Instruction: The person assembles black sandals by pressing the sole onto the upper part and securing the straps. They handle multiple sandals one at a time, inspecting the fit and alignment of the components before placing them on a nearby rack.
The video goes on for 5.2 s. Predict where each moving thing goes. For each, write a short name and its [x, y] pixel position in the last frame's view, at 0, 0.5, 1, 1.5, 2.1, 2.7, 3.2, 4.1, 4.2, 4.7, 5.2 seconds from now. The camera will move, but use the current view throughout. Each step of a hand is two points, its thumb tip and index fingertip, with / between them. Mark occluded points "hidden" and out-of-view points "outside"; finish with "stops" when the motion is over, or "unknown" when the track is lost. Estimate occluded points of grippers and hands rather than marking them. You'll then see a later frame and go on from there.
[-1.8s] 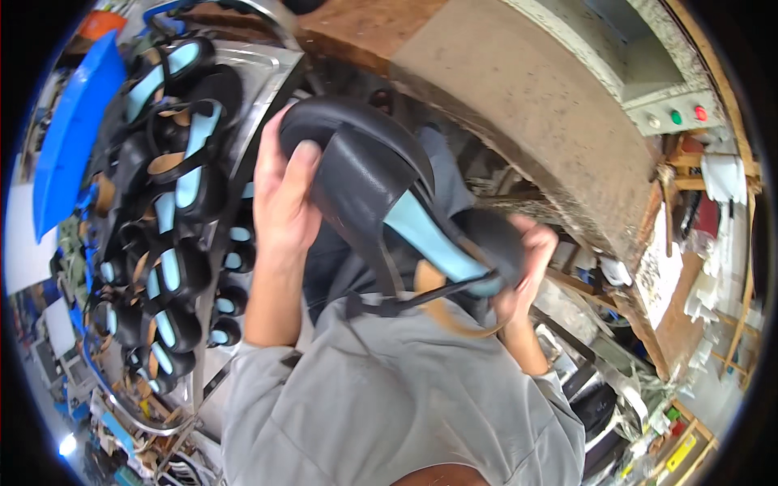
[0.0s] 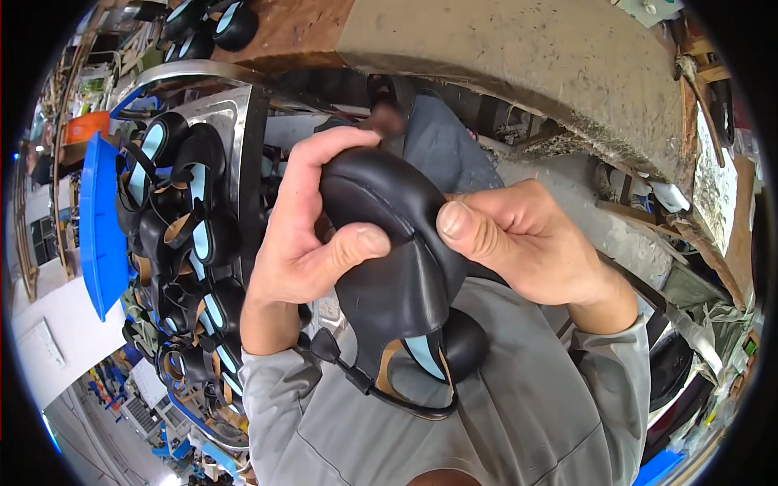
black platform sandal with light blue insole: [399, 277] [408, 270] [451, 276] [458, 297] [445, 281] [451, 269] [382, 251] [332, 175] [329, 173] [311, 196] [366, 166]
left hand: [395, 258]/[364, 133] [411, 227]/[383, 133] [347, 191]/[457, 144] [405, 203]/[491, 186] [381, 241]/[461, 185] [439, 304]/[446, 242] [379, 277]/[416, 234] [284, 170]/[324, 143] [291, 176]/[312, 145] [313, 214]/[308, 170] [347, 270]/[295, 172]
right hand: [442, 215]/[445, 257] [454, 227]/[412, 188] [464, 185]/[438, 123] [457, 238]/[426, 168] [463, 240]/[420, 159] [438, 210]/[404, 137] [411, 305]/[382, 231] [394, 280]/[445, 163] [395, 275]/[450, 162] [413, 269]/[454, 185] [449, 240]/[471, 155]

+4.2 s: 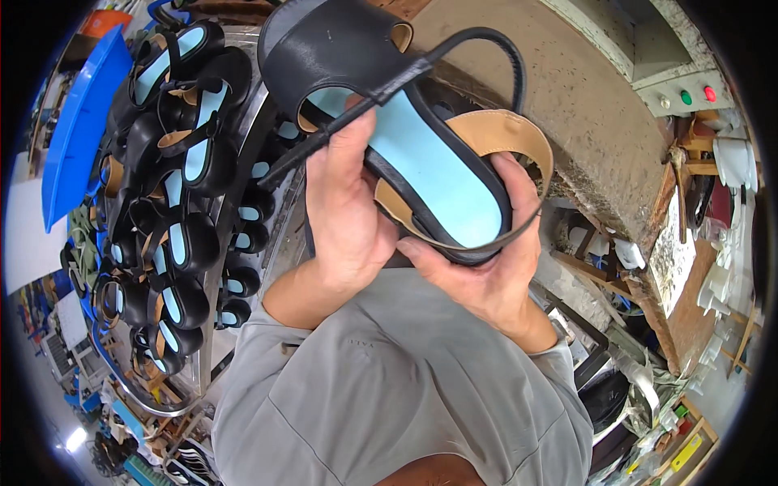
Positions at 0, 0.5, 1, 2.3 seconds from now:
black platform sandal with light blue insole: [395, 128] [366, 142] [418, 138] [507, 189]
left hand: [363, 115]/[383, 99] [366, 157]/[365, 120] [395, 214]/[355, 117] [476, 296]/[476, 215]
right hand: [410, 243]/[503, 155] [428, 241]/[504, 172] [452, 230]/[499, 162] [531, 140]/[480, 95]

